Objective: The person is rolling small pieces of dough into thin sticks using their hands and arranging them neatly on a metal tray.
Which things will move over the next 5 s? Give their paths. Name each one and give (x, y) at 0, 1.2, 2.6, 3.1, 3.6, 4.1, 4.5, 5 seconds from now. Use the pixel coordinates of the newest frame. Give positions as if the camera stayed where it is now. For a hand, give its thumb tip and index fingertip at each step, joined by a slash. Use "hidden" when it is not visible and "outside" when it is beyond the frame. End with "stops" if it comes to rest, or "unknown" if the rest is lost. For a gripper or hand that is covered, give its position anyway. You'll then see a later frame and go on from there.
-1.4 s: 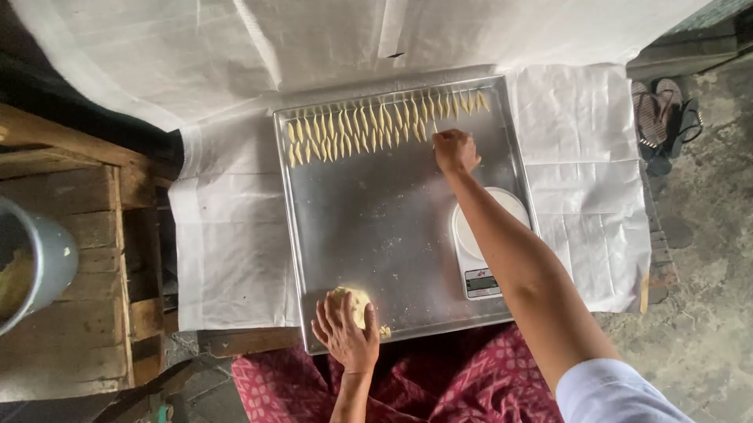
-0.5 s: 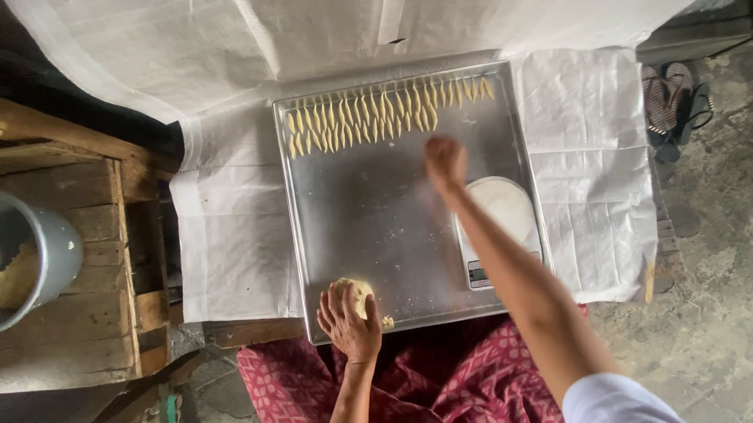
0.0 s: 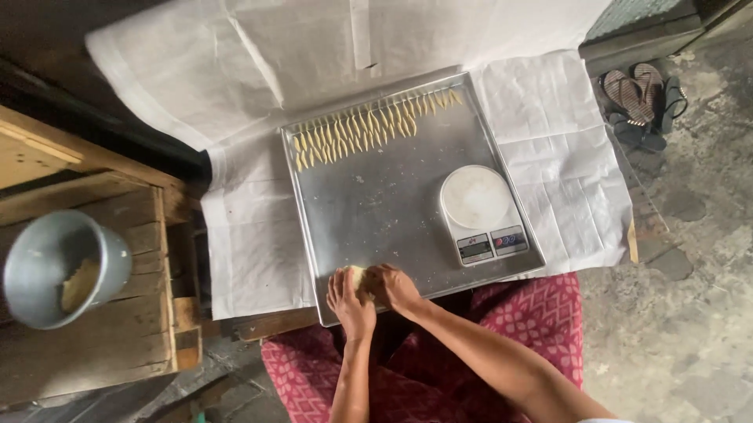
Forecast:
right hand: (371, 282)/(373, 287) (364, 288)/(370, 292) (366, 293)/(366, 292) (368, 293)/(370, 292) (378, 281)/(377, 279) (368, 298)/(369, 295) (365, 296)/(368, 293) (386, 268)/(383, 261)

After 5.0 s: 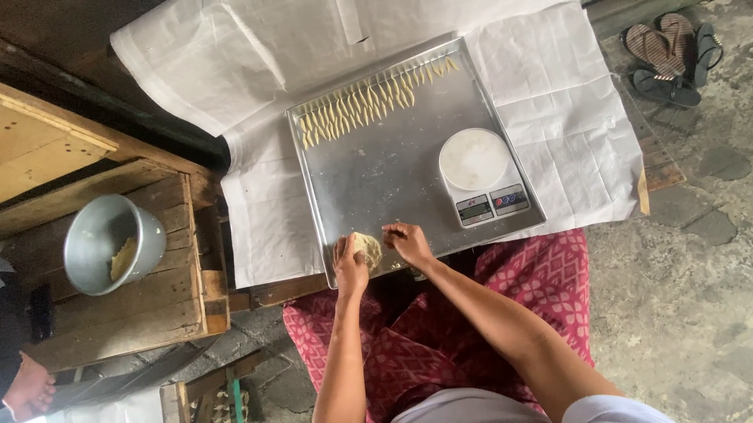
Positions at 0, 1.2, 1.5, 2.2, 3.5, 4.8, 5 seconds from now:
small dough piece rolled into a thin stick: hidden (398, 247) (388, 254) hidden (462, 164) (462, 150) (462, 150)
left hand: (361, 251)/(352, 233) (399, 249)/(401, 244) (387, 252)/(390, 247) (395, 263)/(391, 260) (377, 256)/(376, 249) (387, 259)/(382, 252) (388, 259)/(384, 251)
right hand: (385, 236)/(383, 230) (398, 243)/(397, 244) (397, 256)/(387, 250) (399, 266)/(392, 263) (461, 167)/(459, 159) (424, 249)/(423, 247) (424, 226)/(423, 222)

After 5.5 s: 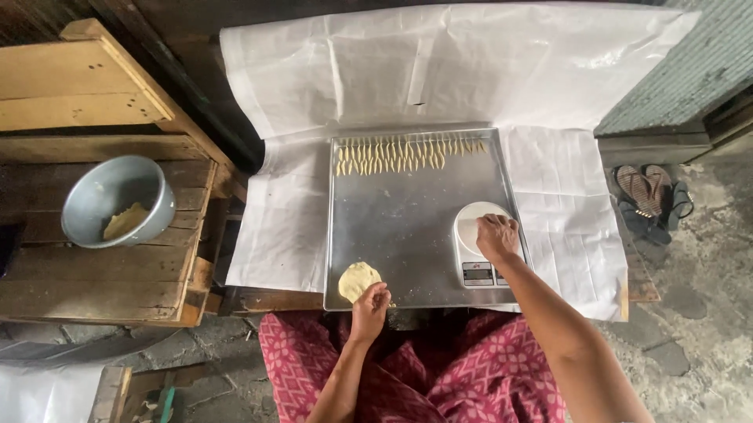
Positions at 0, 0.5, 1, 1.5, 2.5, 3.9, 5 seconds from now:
left hand: (389, 293)/(387, 285) (388, 292)/(385, 285) (403, 295)/(400, 285) (418, 319)/(407, 282) unknown
right hand: (480, 225)/(478, 225) (465, 243)/(455, 250) (404, 304)/(406, 309) (428, 275)/(426, 257) (395, 302)/(382, 269) (402, 338)/(375, 281) (388, 323)/(392, 276)

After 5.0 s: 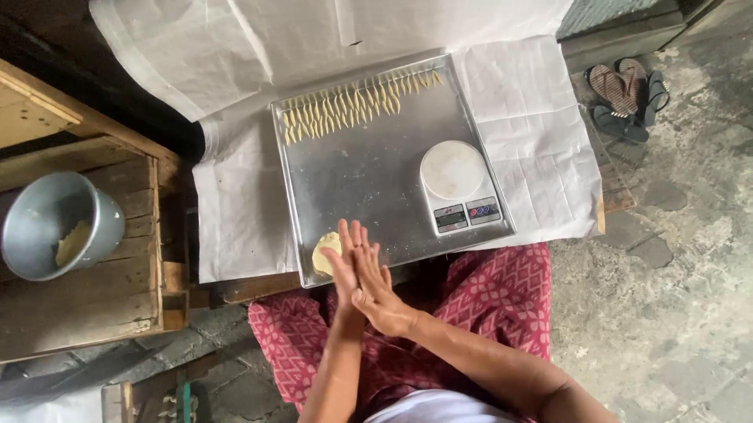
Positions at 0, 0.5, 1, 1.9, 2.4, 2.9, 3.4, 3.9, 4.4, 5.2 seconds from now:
small dough piece rolled into a thin stick: hidden (353, 255) (355, 253) (360, 250) (416, 177) (412, 107) (404, 106) (404, 101) stops
left hand: (324, 255)/(344, 220) (297, 241)/(344, 194) (331, 256)/(344, 217) (315, 236)/(364, 203) (378, 237)/(373, 224) (397, 240)/(387, 234) (398, 239)/(387, 234) (396, 237)/(386, 233) (382, 245)/(382, 243) (343, 250)/(350, 255)
right hand: (352, 290)/(354, 239) (379, 280)/(374, 220) (345, 315)/(357, 252) (370, 262)/(363, 243) (408, 181)/(409, 176) (414, 110)/(414, 110) (413, 103)/(404, 103) (410, 100)/(403, 99) (369, 195)/(366, 196) (356, 252)/(360, 249)

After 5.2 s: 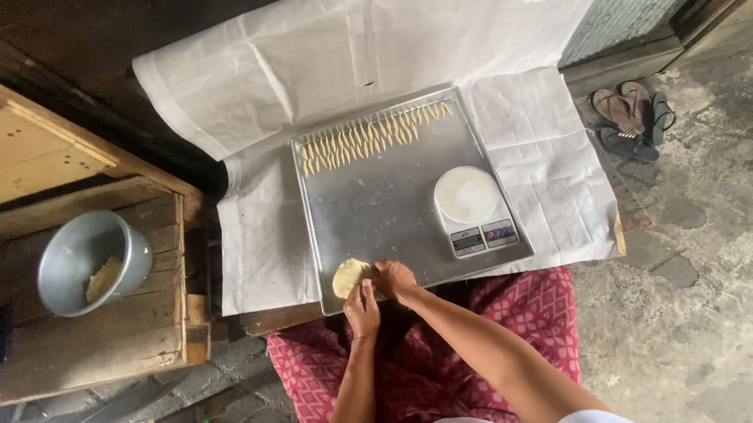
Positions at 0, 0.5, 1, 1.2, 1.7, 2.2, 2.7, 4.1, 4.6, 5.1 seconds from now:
small pinch of dough: hidden hidden hidden hidden hidden hidden hidden hidden (398, 254) (467, 194)
left hand: (365, 279)/(372, 284) (366, 276)/(370, 288) (367, 275)/(369, 275) (369, 275)/(368, 270) (369, 281)/(367, 270) (370, 282)/(368, 271) (378, 287)/(376, 273) (380, 283)/(380, 276) (354, 281)/(356, 276) (355, 280)/(354, 279)
right hand: (376, 281)/(380, 278) (372, 275)/(378, 276) (372, 280)/(376, 280) (375, 277)/(373, 277) (381, 280)/(374, 282) (382, 275)/(381, 282) (381, 277)/(381, 277) (384, 275)/(379, 276) (397, 257)/(393, 254) (469, 191)/(467, 192)

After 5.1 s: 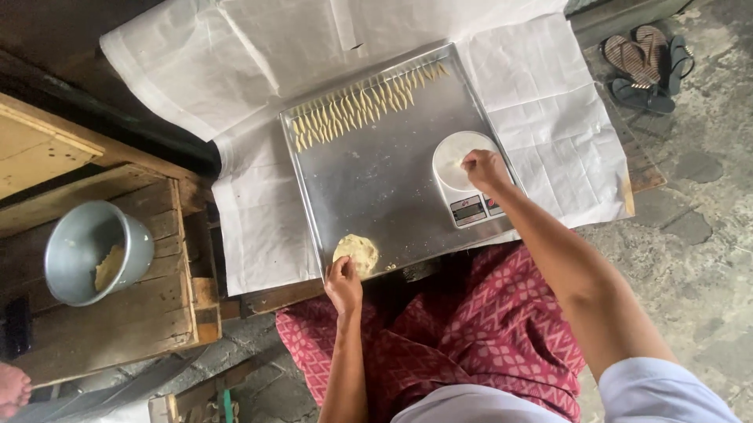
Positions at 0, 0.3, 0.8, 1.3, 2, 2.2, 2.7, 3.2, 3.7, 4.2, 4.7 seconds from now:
small pinch of dough: (461, 165) (456, 165) (456, 165) (454, 165) (397, 258) (392, 263) (394, 271) (397, 273) hidden hidden hidden
left hand: (350, 260)/(348, 259) (349, 260)/(348, 259) (387, 263)/(387, 260) (386, 262)/(386, 259) (395, 261)/(396, 256) (393, 263)/(394, 259) (397, 271)/(392, 264) (395, 271)/(402, 274) (398, 281)/(394, 247) (348, 272)/(363, 233) (348, 273)/(351, 237)
right hand: (464, 162)/(462, 163) (479, 160)/(477, 159) (432, 229)/(427, 226) (453, 169)/(451, 166) (404, 260)/(398, 255) (408, 272)/(393, 262) (405, 275)/(397, 277) (403, 275)/(405, 274) (384, 264)/(390, 238) (372, 292)/(370, 245) (378, 317)/(374, 267)

